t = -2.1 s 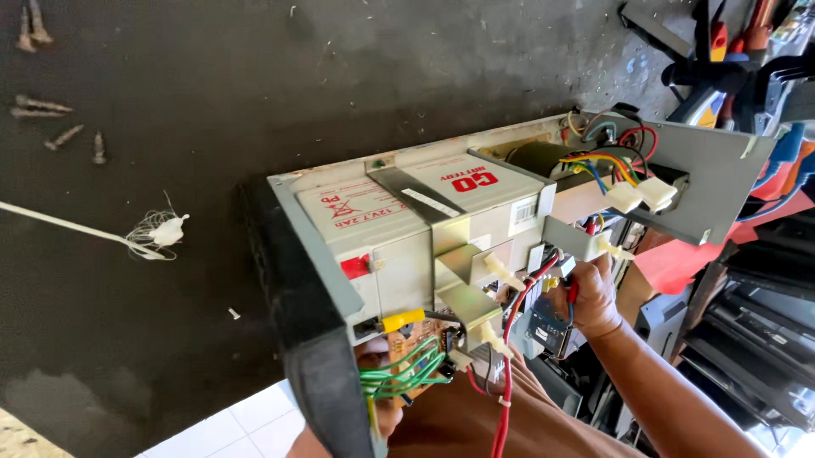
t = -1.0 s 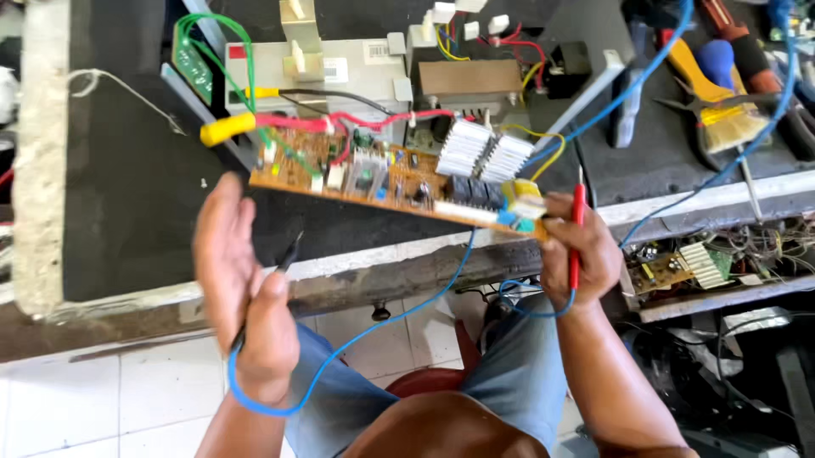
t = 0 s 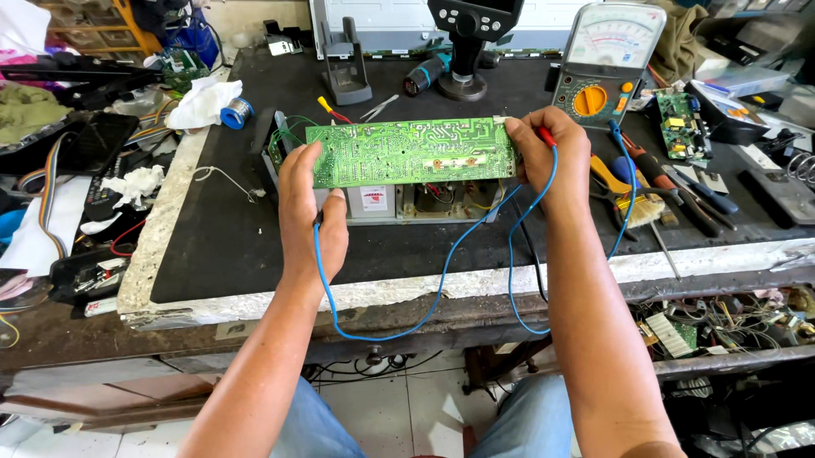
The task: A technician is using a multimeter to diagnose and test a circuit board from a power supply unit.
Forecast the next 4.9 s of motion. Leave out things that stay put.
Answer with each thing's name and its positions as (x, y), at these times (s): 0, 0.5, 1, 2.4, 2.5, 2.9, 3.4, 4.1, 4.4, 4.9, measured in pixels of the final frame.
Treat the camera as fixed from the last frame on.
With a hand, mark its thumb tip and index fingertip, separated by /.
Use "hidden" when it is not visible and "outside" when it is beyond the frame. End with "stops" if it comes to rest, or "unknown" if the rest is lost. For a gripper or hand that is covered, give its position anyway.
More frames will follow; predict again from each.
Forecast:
red multimeter probe: (546, 136) (558, 152) (560, 210) (529, 217) (529, 217) (529, 215) (547, 205) stops
black multimeter probe: (317, 219) (317, 234) (316, 245) (391, 187) stops
left hand: (335, 196)/(320, 146) (338, 206)/(324, 156) (337, 217)/(322, 168) (409, 188)/(405, 183) stops
right hand: (512, 123)/(517, 131) (533, 145)/(536, 140) (550, 196)/(553, 182) (514, 209)/(522, 206) (512, 209)/(520, 204) (513, 205)/(521, 200) (529, 196)/(539, 191) stops

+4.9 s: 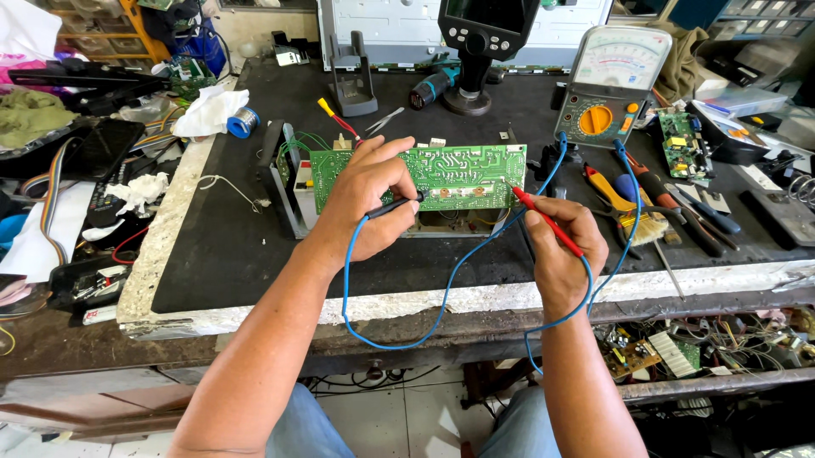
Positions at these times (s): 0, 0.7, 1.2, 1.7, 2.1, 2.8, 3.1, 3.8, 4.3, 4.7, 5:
red multimeter probe: (546, 220) (543, 223) (545, 223) (543, 223) (544, 224) (546, 225) (544, 225) (546, 226) (570, 180) (561, 175) (557, 170)
black multimeter probe: (393, 205) (392, 208) (365, 181) (356, 178) (360, 177) (362, 183) (372, 186) (380, 186) (335, 192) (325, 213) (316, 233)
left hand: (413, 206)/(409, 202) (411, 210)/(406, 205) (387, 181)/(385, 174) (377, 174)/(377, 169) (381, 177)/(380, 167) (385, 181)/(383, 176) (392, 185)/(392, 178) (394, 187)/(398, 183) (337, 171)/(328, 137) (327, 185)/(317, 150) (326, 193)/(306, 143)
right hand: (530, 213)/(542, 206) (525, 215)/(537, 209) (527, 214)/(539, 209) (527, 215)/(539, 210) (528, 214)/(541, 210) (529, 217)/(541, 211) (529, 215)/(541, 210) (528, 216)/(542, 212) (549, 174)/(549, 151) (534, 177)/(537, 146) (534, 179)/(529, 156)

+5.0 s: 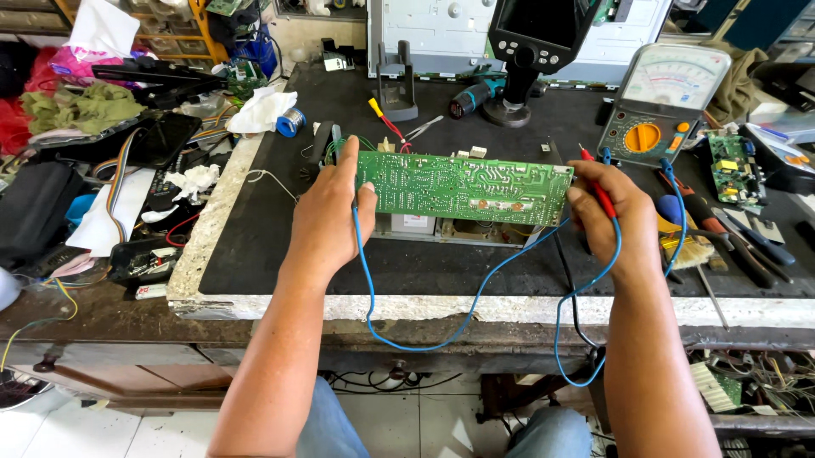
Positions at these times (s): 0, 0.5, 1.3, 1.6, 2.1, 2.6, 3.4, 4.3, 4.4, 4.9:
green and brown circuit board: (462, 188) (452, 233) (427, 247) (427, 245) (430, 248) (434, 244) (458, 198) stops
red multimeter probe: (597, 186) (589, 247) (541, 294) (535, 296) (538, 301) (547, 297) (601, 198) stops
black multimeter probe: (355, 230) (340, 258) (324, 252) (327, 255) (337, 243) (340, 247) (343, 242) (347, 243) (347, 243) (406, 232)
left hand: (367, 193)/(353, 145) (354, 251)/(350, 216) (340, 240)/(342, 220) (343, 243)/(339, 228) (345, 239)/(338, 229) (351, 237)/(340, 219) (358, 224)/(356, 189) (364, 224)/(362, 187) (364, 223)/(360, 188) (424, 221)/(412, 218)
right hand: (572, 193)/(569, 171) (559, 258)/(561, 251) (522, 299)/(514, 301) (514, 296)/(511, 297) (508, 302)/(513, 307) (519, 297)/(524, 295) (566, 201)/(577, 189) (566, 191)/(576, 179) stops

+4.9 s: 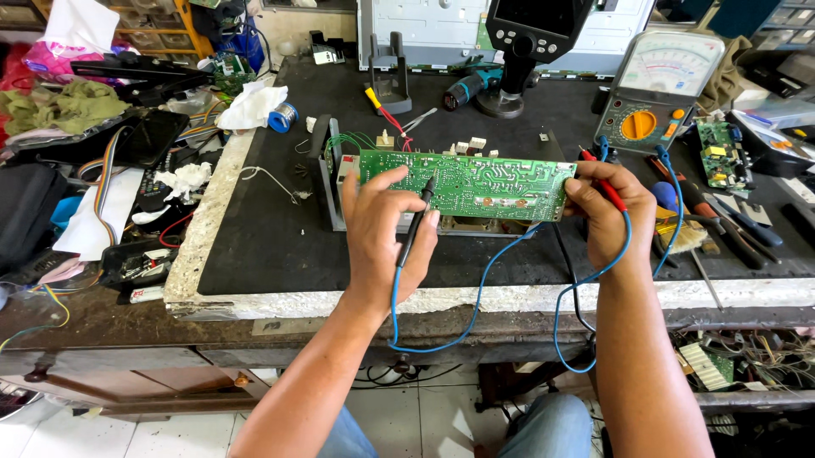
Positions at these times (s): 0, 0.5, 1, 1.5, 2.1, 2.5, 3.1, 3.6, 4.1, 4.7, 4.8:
green and brown circuit board: (465, 186) (466, 196) (464, 216) (466, 209) (442, 248) (440, 244) (439, 244) (438, 245) (438, 246) (446, 245) (447, 247)
red multimeter probe: (602, 179) (605, 195) (600, 230) (604, 218) (562, 287) (561, 286) (561, 285) (561, 285) (562, 286) (575, 280) (586, 270)
black multimeter probe: (415, 223) (386, 214) (426, 267) (443, 246) (417, 301) (416, 302) (416, 303) (415, 304) (417, 304) (414, 243) (429, 225)
left hand: (434, 212)/(421, 208) (401, 203)/(388, 201) (438, 260)/(434, 264) (462, 242)/(454, 243) (434, 298)/(427, 301) (434, 298)/(425, 300) (433, 300)/(425, 302) (433, 301)/(425, 303) (435, 302)/(426, 303) (448, 222)/(436, 228) (461, 146)/(458, 151)
right hand: (569, 182)/(577, 168) (568, 203)/(577, 187) (564, 234)/(573, 227) (569, 221)/(578, 212) (538, 286)/(532, 290) (536, 285)/(530, 291) (537, 285)/(532, 292) (536, 286)/(531, 291) (537, 289)/(531, 292) (544, 279)/(548, 276) (555, 269)/(560, 266)

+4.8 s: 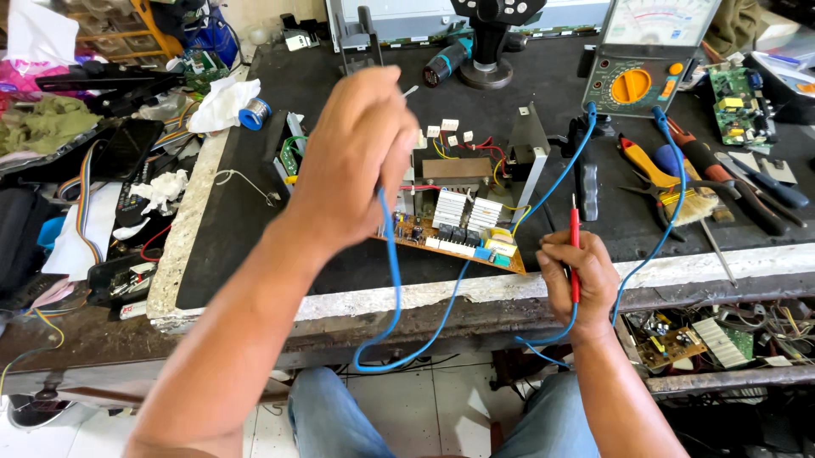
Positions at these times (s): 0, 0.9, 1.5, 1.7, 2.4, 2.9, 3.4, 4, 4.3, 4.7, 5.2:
red multimeter probe: (574, 251) (584, 245) (579, 244) (579, 245) (578, 245) (576, 247) (576, 244) (539, 419) (663, 373) (624, 140) (605, 185)
black multimeter probe: (383, 223) (484, 99) (519, 117) (499, 118) (485, 88) (476, 118) (470, 98) (507, 373) (539, 312) (573, 246) (607, 182)
white connector with red and black wires: (467, 136) hidden hidden (533, 111) (502, 95) (491, 98) stops
left hand: (408, 132)/(408, 137) (492, 112)/(488, 107) (542, 133)/(535, 133) (520, 136)/(520, 125) (489, 99)/(491, 101) (475, 143)/(468, 137) (480, 99)/(468, 102) (545, 394)/(502, 287) (439, 333)/(411, 280) (330, 257)/(332, 270) (389, 287)/(360, 262)
right hand: (542, 252)/(547, 248) (554, 243)/(557, 239) (551, 241)/(556, 240) (552, 240)/(554, 241) (552, 243)/(553, 241) (552, 242)/(551, 240) (550, 242)/(553, 238) (525, 384)/(484, 343) (613, 300)/(604, 295) (636, 206)/(600, 190) (633, 282)/(604, 270)

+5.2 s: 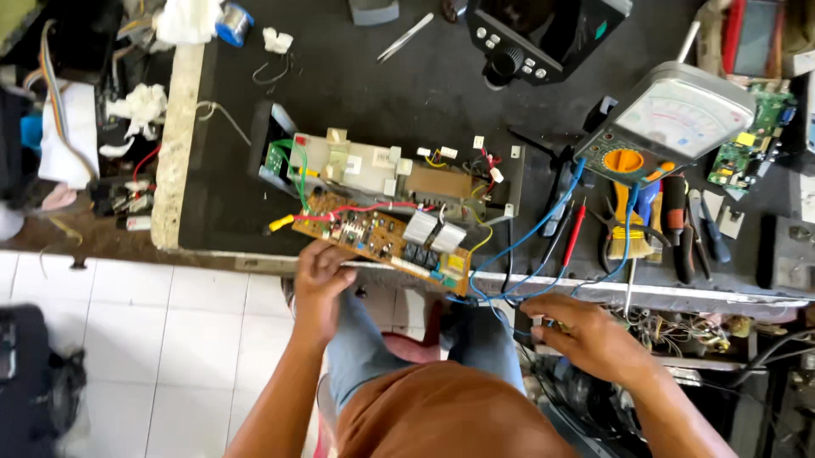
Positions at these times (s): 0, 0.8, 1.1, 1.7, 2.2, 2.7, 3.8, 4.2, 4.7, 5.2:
green and brown circuit board: (386, 242) (380, 247) (392, 259) (390, 254) (397, 228) (401, 199) (390, 189) (392, 193) (397, 197) (413, 226)
white connector with yellow and black wires: (448, 153) (448, 153) (448, 153) (448, 153) (440, 153) (443, 159) (458, 156) (446, 152) (446, 134) (452, 136)
left hand: (353, 278)/(332, 247) (400, 284)/(408, 238) (416, 292)/(412, 264) (416, 280)/(402, 244) (420, 230)/(414, 245) (408, 206)/(415, 219) (412, 245)/(412, 230) (373, 195)/(399, 168) (393, 209)/(398, 165) (419, 150)/(419, 147)
right hand: (537, 330)/(523, 309) (474, 174)/(462, 160) (472, 198)/(464, 190) (451, 162)/(445, 155) (449, 156)/(439, 141) (453, 149)/(440, 143) (455, 167)/(436, 148) (440, 152)/(434, 143) (442, 126)/(438, 125) (448, 129)/(444, 127)

